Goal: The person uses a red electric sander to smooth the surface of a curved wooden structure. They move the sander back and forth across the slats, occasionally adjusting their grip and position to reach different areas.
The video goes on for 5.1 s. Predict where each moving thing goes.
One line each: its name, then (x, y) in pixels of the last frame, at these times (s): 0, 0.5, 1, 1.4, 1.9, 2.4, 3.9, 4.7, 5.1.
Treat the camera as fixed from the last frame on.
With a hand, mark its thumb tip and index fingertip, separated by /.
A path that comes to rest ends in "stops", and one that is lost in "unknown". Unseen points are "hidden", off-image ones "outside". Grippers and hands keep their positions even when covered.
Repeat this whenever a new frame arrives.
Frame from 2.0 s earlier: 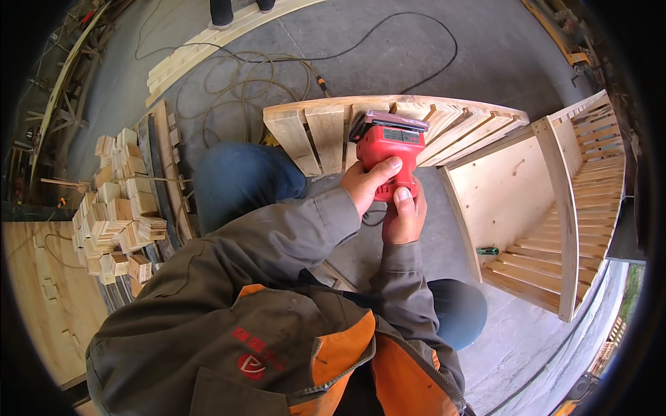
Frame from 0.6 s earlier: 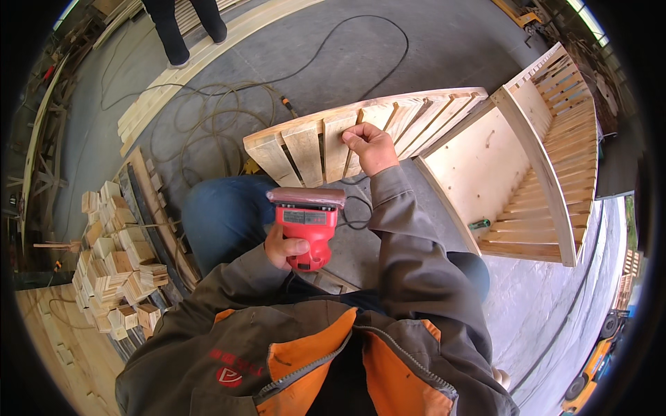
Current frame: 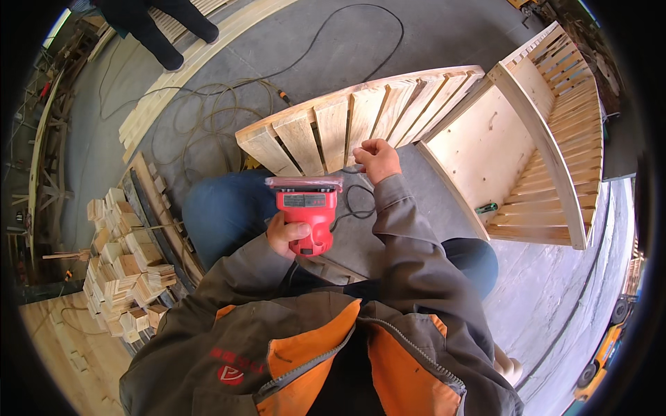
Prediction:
red electric sander: (306, 210) (346, 167) (331, 150) (326, 139) (326, 140) (323, 144) (346, 169) (352, 150) (358, 144)
left hand: (305, 228)/(323, 205) (346, 172)/(356, 169) (333, 149)/(343, 149) (325, 139)/(337, 137) (320, 139)/(335, 139) (320, 142)/(334, 142) (342, 168)/(351, 174) (345, 148)/(355, 151) (353, 143)/(360, 143)
right hand: (355, 151)/(362, 151) (359, 198)/(359, 188) (336, 172)/(341, 164) (326, 164)/(338, 155) (325, 166)/(340, 158) (321, 169)/(336, 162) (345, 184)/(350, 184) (350, 171)/(354, 163) (356, 169)/(357, 159)

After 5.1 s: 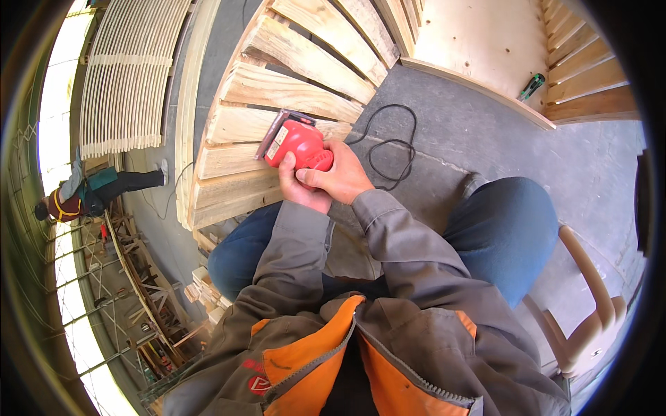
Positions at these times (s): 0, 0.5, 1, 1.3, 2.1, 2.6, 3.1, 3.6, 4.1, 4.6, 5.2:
red electric sander: (296, 144) (328, 136) (335, 137) (342, 138) (342, 141) (303, 134) (269, 152) (261, 181) (292, 183) (231, 199) (242, 195)
left hand: (282, 153)/(306, 133) (319, 144)/(338, 135) (331, 145)/(348, 138) (336, 145)/(354, 140) (335, 143)/(356, 140) (296, 139)/(321, 125) (266, 167)/(284, 141) (260, 189)/(278, 168) (287, 188)/(306, 175) (232, 209)/(244, 185) (238, 206)/(253, 182)
right hand: (301, 177)/(316, 151) (332, 162)/(348, 144) (340, 160)/(356, 146) (344, 158)/(358, 147) (342, 154)/(356, 152) (308, 159)/(332, 135) (277, 196)/(304, 145) (270, 212)/(289, 177) (298, 201)/(310, 186) (239, 233)/(256, 196) (245, 228)/(264, 194)

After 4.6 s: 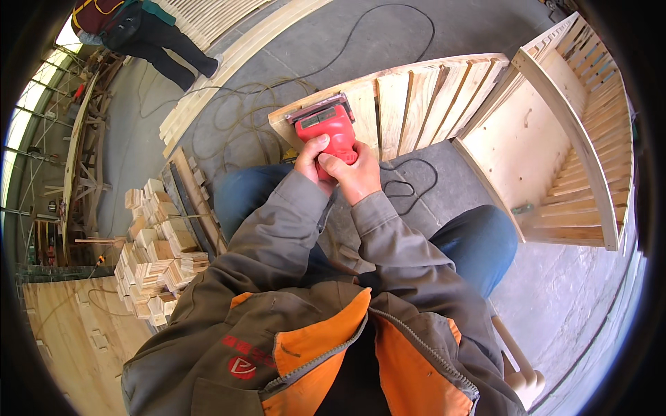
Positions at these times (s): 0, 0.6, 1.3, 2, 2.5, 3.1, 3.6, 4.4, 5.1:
red electric sander: (327, 130) (337, 134) (343, 148) (336, 130) (328, 141) (326, 145) (318, 133) (314, 129) (320, 146)
left hand: (323, 137)/(338, 130) (330, 140)/(345, 134) (341, 151)/(355, 150) (332, 135)/(348, 130) (319, 144)/(334, 140) (318, 147)/(334, 145) (307, 136)/(325, 130) (300, 133)/(320, 125) (306, 145)/(323, 142)
right hand: (324, 159)/(341, 145) (331, 159)/(349, 149) (342, 164)/(356, 160) (333, 152)/(351, 147) (321, 160)/(341, 154) (321, 161)/(342, 164) (312, 155)/(335, 151) (305, 154)/(333, 149) (317, 154)/(336, 161)

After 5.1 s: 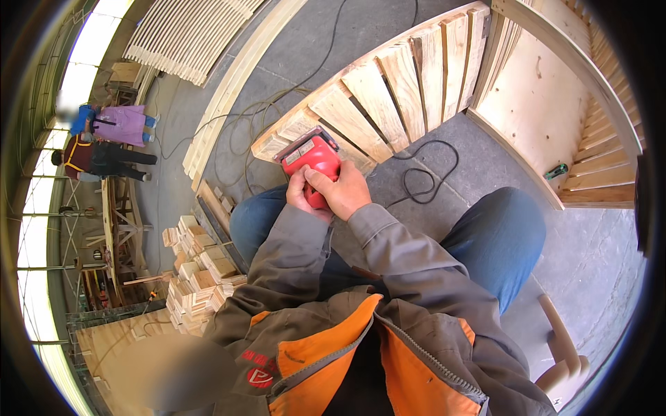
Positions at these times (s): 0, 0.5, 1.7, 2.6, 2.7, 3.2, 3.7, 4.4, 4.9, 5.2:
red electric sander: (312, 162) (316, 155) (320, 168) (341, 165) (343, 167) (357, 176) (358, 176) (334, 167) (331, 161) (338, 166)
left hand: (298, 165)/(316, 156) (304, 161)/(323, 150) (312, 172)/(329, 165) (330, 169)/(350, 165) (336, 171)/(355, 168) (353, 175)/(368, 175) (352, 171)/(370, 173) (325, 170)/(345, 164) (316, 165)/(339, 156) (327, 168)/(346, 162)
right hand: (307, 174)/(334, 172) (319, 159)/(339, 164) (326, 168)/(340, 177) (345, 166)/(358, 175) (349, 169)/(362, 178) (363, 174)/(372, 185) (362, 172)/(372, 185) (336, 169)/(353, 174) (331, 164)/(351, 167) (340, 166)/(357, 174)

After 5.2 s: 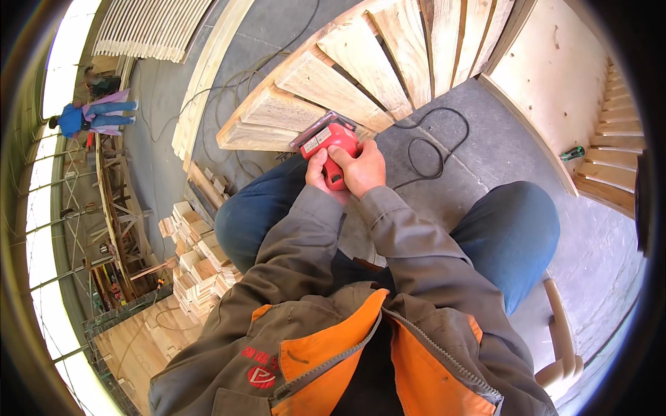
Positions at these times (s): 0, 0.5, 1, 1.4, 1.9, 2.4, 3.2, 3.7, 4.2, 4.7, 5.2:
red electric sander: (330, 146) (336, 146) (345, 149) (349, 152) (347, 144) (347, 133) (362, 139) (366, 145) (369, 148) (362, 134) (351, 125)
left hand: (317, 150)/(340, 138) (326, 150)/(347, 142) (337, 150)/(356, 145) (345, 150)/(364, 150) (342, 144)/(356, 137) (341, 139)/(355, 127) (357, 141)/(370, 136) (361, 144)/(374, 140) (366, 148)/(377, 145) (361, 142)/(370, 131) (353, 139)/(361, 124)
right hand: (333, 147)/(353, 153) (340, 148)/(360, 153) (350, 149)/(367, 157) (356, 149)/(369, 161) (356, 142)/(370, 152) (358, 133)/(368, 140) (376, 136)/(381, 144) (376, 140)/(381, 151) (379, 144)/(385, 152) (374, 133)/(379, 136) (367, 125)/(364, 127)

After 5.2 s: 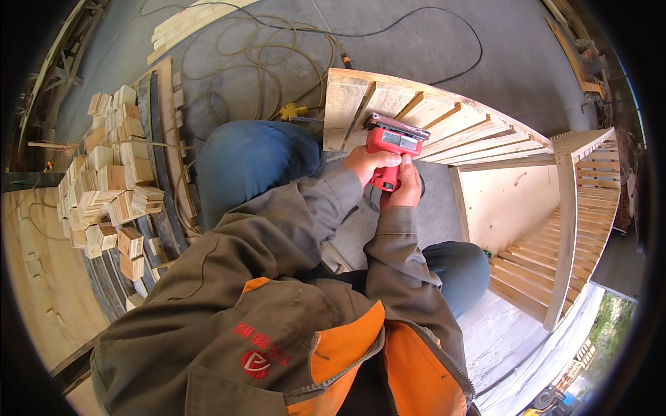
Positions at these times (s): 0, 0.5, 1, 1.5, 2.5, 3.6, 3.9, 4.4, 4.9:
red electric sander: (393, 147) (393, 154) (378, 164) (376, 167) (377, 161) (368, 164) (366, 165) (383, 154) (400, 151)
left hand: (393, 158)/(398, 151) (392, 168)/(397, 153) (377, 179)/(382, 161) (379, 186)/(382, 162) (375, 180)/(380, 161) (367, 180)/(371, 165) (366, 181)/(370, 164) (379, 176)/(386, 153) (391, 178)/(401, 142)
right hand: (409, 157)/(396, 154) (396, 151)/(388, 147) (377, 166)/(373, 159) (372, 174)/(372, 161) (370, 164)/(374, 153) (364, 164)/(362, 158) (362, 164)/(359, 159) (376, 158)/(381, 146) (389, 159)/(398, 136)

